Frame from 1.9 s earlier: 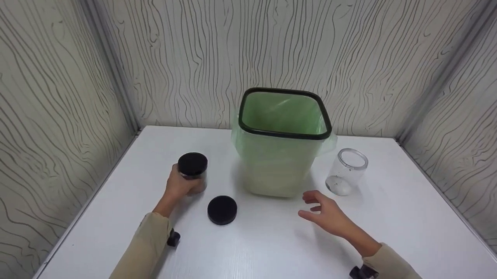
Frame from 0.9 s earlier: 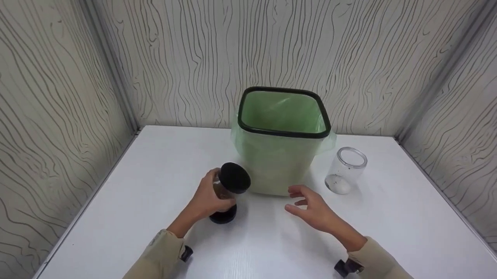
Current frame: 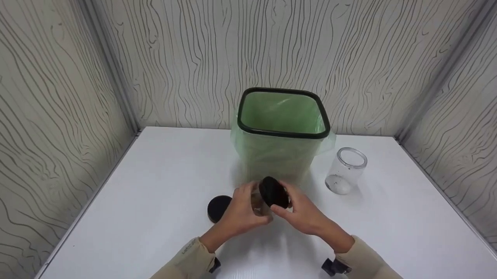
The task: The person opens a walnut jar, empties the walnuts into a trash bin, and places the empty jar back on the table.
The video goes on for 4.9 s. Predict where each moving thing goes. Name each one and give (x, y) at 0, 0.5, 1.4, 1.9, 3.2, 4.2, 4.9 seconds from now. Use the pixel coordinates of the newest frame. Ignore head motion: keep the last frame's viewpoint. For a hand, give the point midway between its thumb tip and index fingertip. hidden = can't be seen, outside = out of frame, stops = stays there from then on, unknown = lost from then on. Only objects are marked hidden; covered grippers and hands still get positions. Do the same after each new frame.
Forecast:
clear plastic jar: (262, 200) (270, 203) (273, 209) stops
round black jar lid: (275, 193) (284, 193) (288, 199) (290, 203) (290, 200) (290, 197) (291, 203)
bunch of walnuts: (259, 204) (268, 207) (270, 214) stops
left hand: (272, 206) (278, 209) (284, 220) (283, 223) (285, 218) (283, 215) (284, 221)
right hand: (279, 200) (285, 196) (286, 203) (289, 207) (289, 201) (290, 199) (290, 206)

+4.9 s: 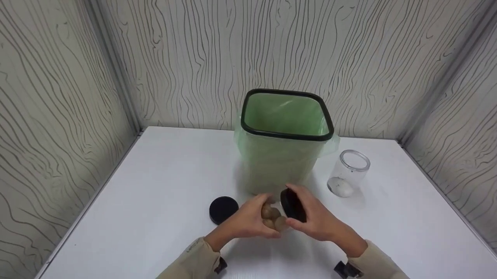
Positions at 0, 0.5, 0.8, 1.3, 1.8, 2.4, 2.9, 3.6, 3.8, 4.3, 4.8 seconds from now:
clear plastic jar: (276, 213) (276, 217) (275, 215) (269, 209) (260, 200) (246, 193) (239, 190) (239, 187) (239, 187) (236, 182) (234, 173)
round black jar lid: (294, 205) (295, 209) (300, 206) (312, 201) (321, 199) (327, 202) (329, 209) stops
bunch of walnuts: (273, 217) (273, 221) (271, 219) (262, 214) (251, 207) (237, 200) (231, 198) (230, 196) (230, 196) (229, 192) (227, 183)
left hand: (285, 223) (285, 226) (283, 224) (273, 217) (263, 210) (251, 203) (244, 200) (244, 197) (244, 198) (242, 192) (240, 183)
right hand: (292, 208) (292, 211) (297, 208) (310, 203) (321, 201) (326, 205) (328, 214) (328, 213) (327, 213) (327, 206) (339, 170)

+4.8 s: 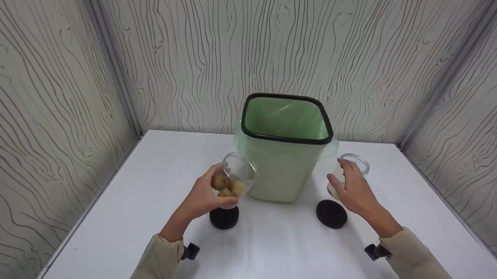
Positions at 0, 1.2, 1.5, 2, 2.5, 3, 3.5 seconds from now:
clear plastic jar: (234, 177) (230, 149) (231, 138) (233, 122) (232, 115) (235, 110) (238, 109)
bunch of walnuts: (228, 187) (227, 158) (227, 149) (226, 131) (226, 124) (232, 119) (234, 117)
left hand: (240, 186) (235, 159) (237, 149) (235, 132) (233, 125) (236, 118) (237, 115)
right hand: (339, 174) (330, 133) stops

